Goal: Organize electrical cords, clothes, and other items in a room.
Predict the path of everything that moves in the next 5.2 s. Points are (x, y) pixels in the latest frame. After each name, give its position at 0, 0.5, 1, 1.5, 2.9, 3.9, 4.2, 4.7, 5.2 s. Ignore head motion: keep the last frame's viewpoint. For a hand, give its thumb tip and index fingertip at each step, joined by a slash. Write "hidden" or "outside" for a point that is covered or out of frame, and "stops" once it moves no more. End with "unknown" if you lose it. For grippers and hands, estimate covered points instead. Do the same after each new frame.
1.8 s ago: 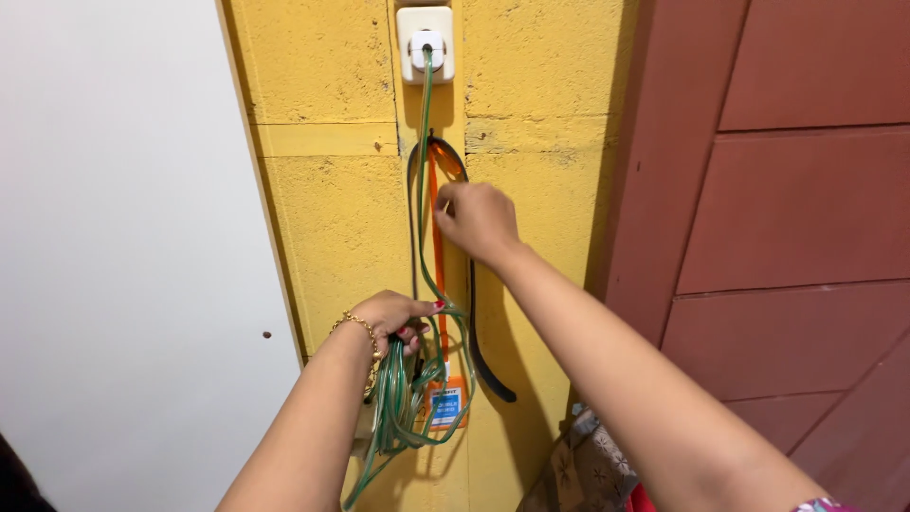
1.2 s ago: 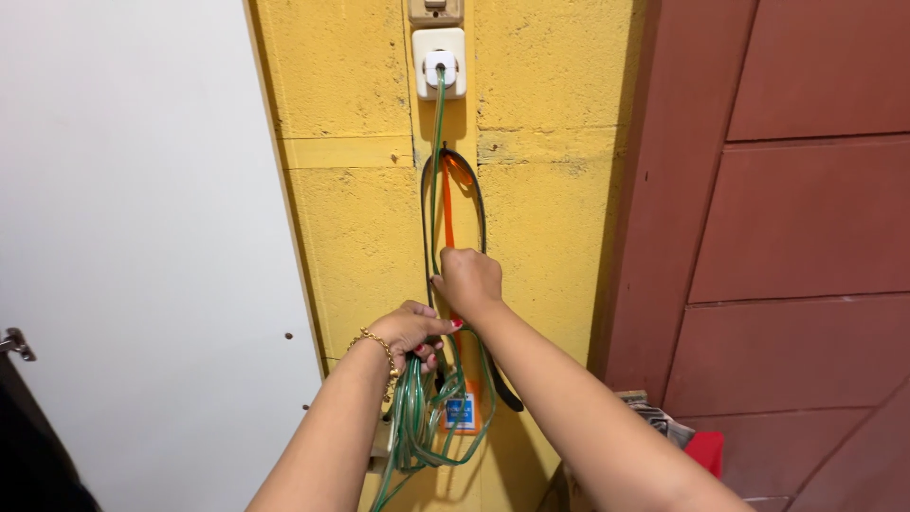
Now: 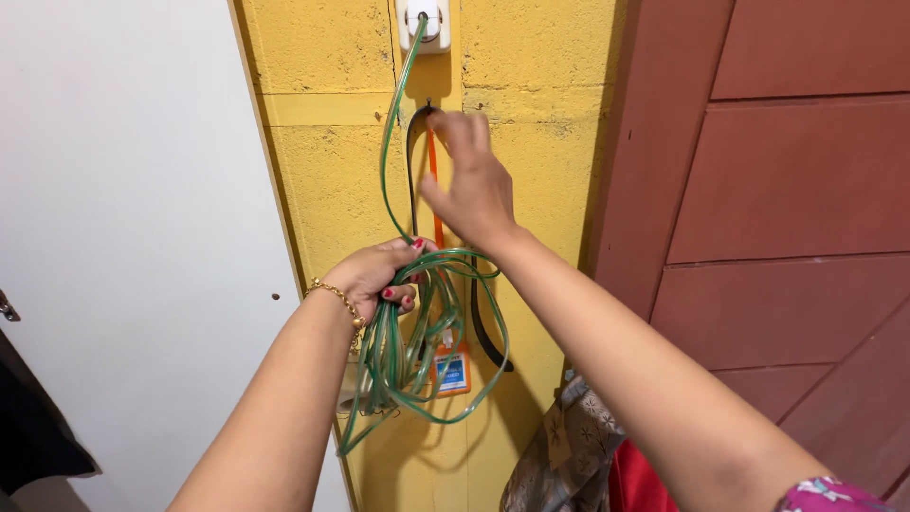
green extension cord: (419, 330) (417, 339) (423, 319) (410, 322) (410, 296) (422, 301) (429, 359) (487, 472) outside
left hand: (418, 248)/(429, 256) (428, 260)/(433, 263) (412, 234)/(424, 241) (397, 239)/(419, 243) (392, 211)/(413, 218) (394, 216)/(412, 219) (402, 273)/(426, 283) (460, 405)/(481, 399) (451, 448)/(452, 454)
right hand: (432, 171)/(431, 133) (406, 30)/(408, 36) (413, 19)/(408, 18) (403, 8)/(409, 28) (414, 23)/(411, 12) (434, 100)/(438, 55) (494, 175)/(522, 153) (574, 336)/(559, 334) (697, 408)/(688, 428)

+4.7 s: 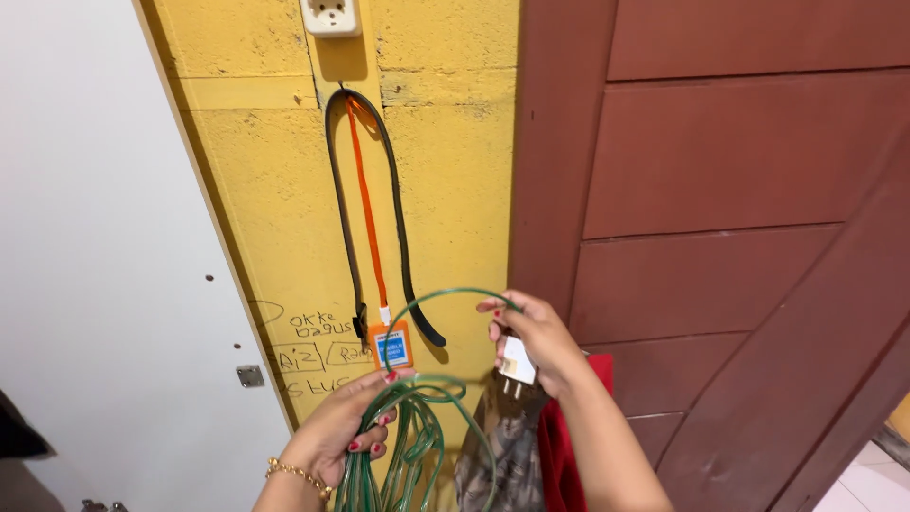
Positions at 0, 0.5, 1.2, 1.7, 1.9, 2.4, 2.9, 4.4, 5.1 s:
green extension cord: (409, 441) outside outside (384, 471) (412, 495) outside (427, 495) (339, 221) (325, 147)
left hand: (386, 380)/(411, 374) (376, 420)/(381, 426) (351, 413)/(365, 433) (340, 389)/(328, 373) (388, 394)/(400, 387) (427, 402)/(442, 397) (437, 442)/(443, 373) (349, 161)/(353, 144) (344, 103)/(337, 94)
right hand: (499, 312)/(485, 310) (609, 376)/(602, 395) (566, 475)/(557, 478) outside outside (460, 407)/(429, 394) (448, 387)/(444, 365) (362, 160)/(357, 142) (356, 97)/(348, 83)

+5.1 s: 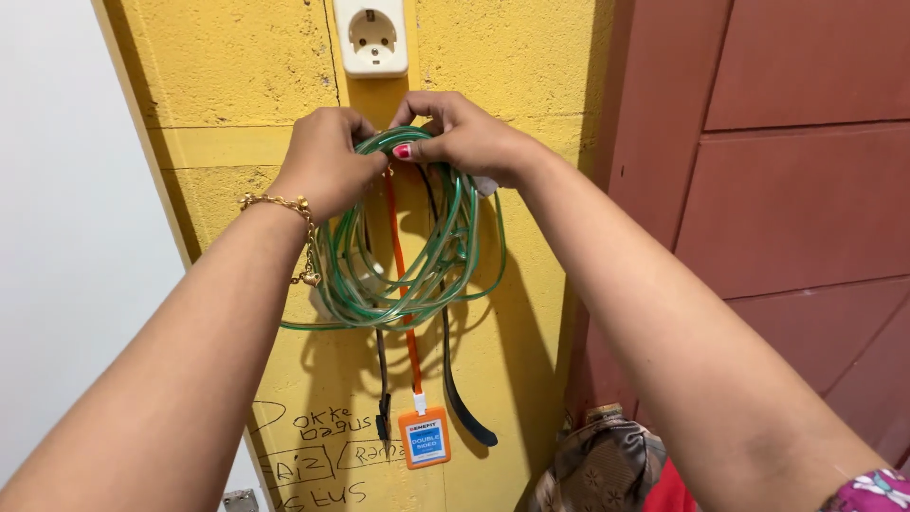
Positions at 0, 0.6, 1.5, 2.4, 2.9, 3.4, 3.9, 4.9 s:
green extension cord: (402, 230) (401, 199) (400, 235) (385, 232) stops
left hand: (382, 160)/(372, 149) (382, 118)/(379, 92) (368, 141)/(376, 114) (369, 135)/(374, 122) (380, 170)/(353, 106) (375, 184)/(350, 117) (400, 261)/(350, 193) outside/(642, 436)
right hand: (402, 153)/(392, 137) (398, 118)/(394, 105) (400, 126)/(399, 111) (418, 148)/(385, 111) (380, 175)/(407, 82) (385, 186)/(403, 102) (434, 271)/(461, 180) (642, 511)/(656, 443)

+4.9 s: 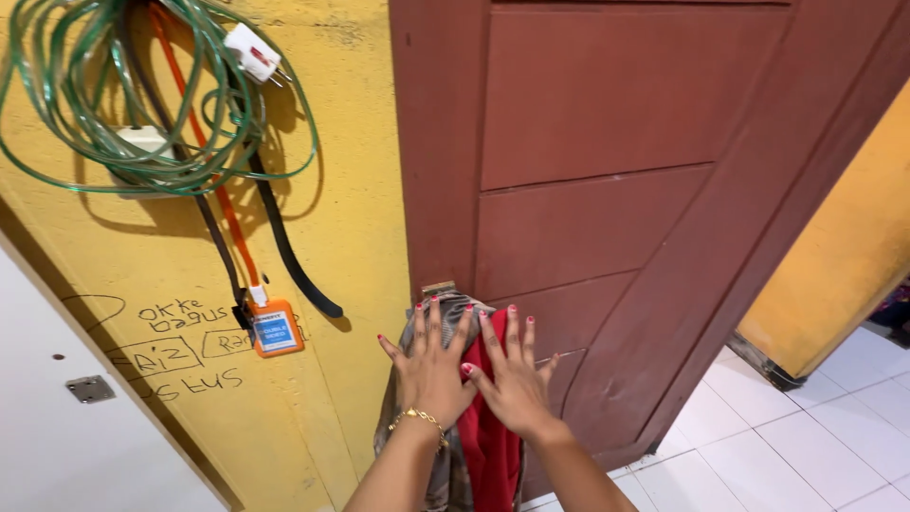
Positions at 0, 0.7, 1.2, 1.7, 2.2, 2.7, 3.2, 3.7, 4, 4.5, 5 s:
red garment: (492, 434) (492, 434) (492, 434) (491, 417) (499, 406) (545, 417) (547, 401) (553, 417) (583, 394) (679, 451) outside
gray-brown patterned cloth: (434, 405) (434, 405) (434, 405) (444, 422) (449, 424) (482, 425) (484, 436) (483, 424) (506, 430) (605, 450) outside
left hand: (472, 375)/(466, 309) (447, 364)/(460, 320) (455, 362)/(450, 298) (439, 343)/(458, 309) (448, 347)/(404, 306) (477, 306)/(451, 284) (455, 315)/(433, 308) (473, 303)/(459, 292) (488, 312)/(479, 299) (596, 327)/(606, 301) (560, 469)/(577, 442)
right hand: (466, 369)/(484, 316) (467, 364)/(495, 304) (475, 361)/(511, 304) (488, 356)/(511, 306) (515, 340)/(520, 295) (546, 306)/(549, 269) (526, 303)/(525, 299) (528, 269)/(532, 283) (585, 249)/(591, 266) (643, 289)/(647, 300) (609, 420)/(619, 412)

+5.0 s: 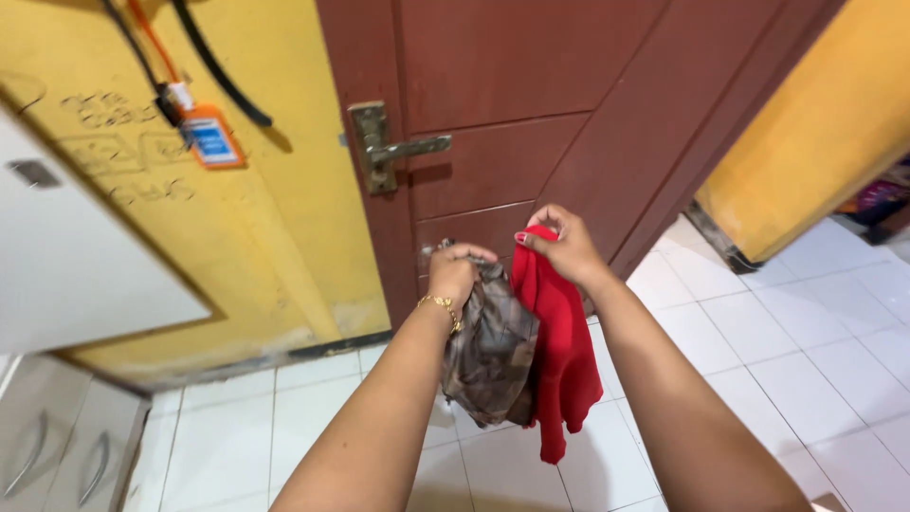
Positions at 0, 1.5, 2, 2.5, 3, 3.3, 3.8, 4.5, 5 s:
red garment: (559, 341) outside outside outside hidden hidden hidden outside outside
gray-brown patterned cloth: (491, 344) outside outside outside outside hidden outside outside outside
left hand: (474, 277)/(492, 257) outside unknown
right hand: (520, 237)/(530, 231) outside unknown

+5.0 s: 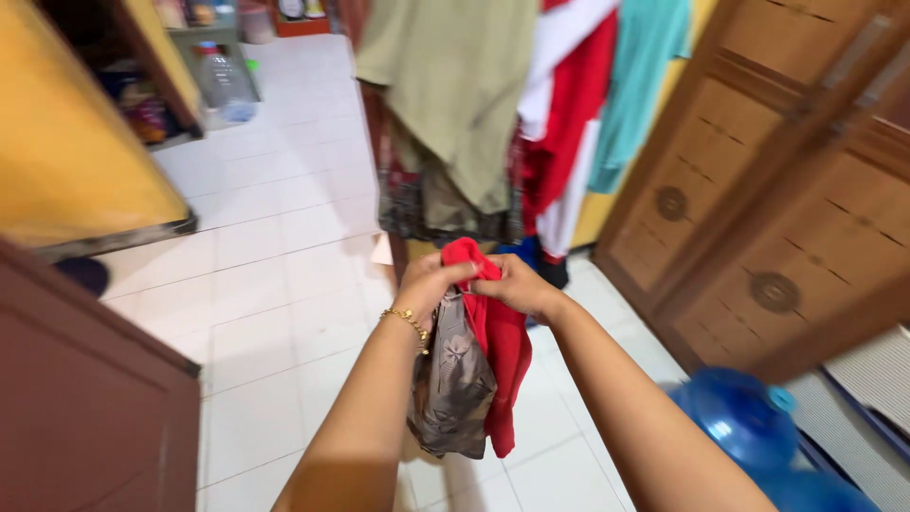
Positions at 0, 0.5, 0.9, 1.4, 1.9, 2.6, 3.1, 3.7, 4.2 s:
red garment: (498, 341) (338, 316) (274, 279) (251, 189) (230, 115) (287, 58) (355, 22) (427, 20) (496, 7)
gray-brown patterned cloth: (452, 373) (304, 353) (238, 316) (229, 230) (202, 129) (261, 69) (333, 42) (405, 33) (473, 19)
left hand: (475, 265)/(477, 260) (284, 266)/(282, 256) (233, 212)/(242, 214) (215, 156)/(208, 157) (203, 71)/(198, 68) (280, 16)/(286, 21) outside/(358, 8) outside/(440, 2) outside
right hand: (473, 289)/(463, 280) (304, 258)/(299, 244) (223, 193)/(230, 206) (205, 134)/(213, 145) (202, 86)/(211, 88) (279, 19)/(282, 24) outside outside outside

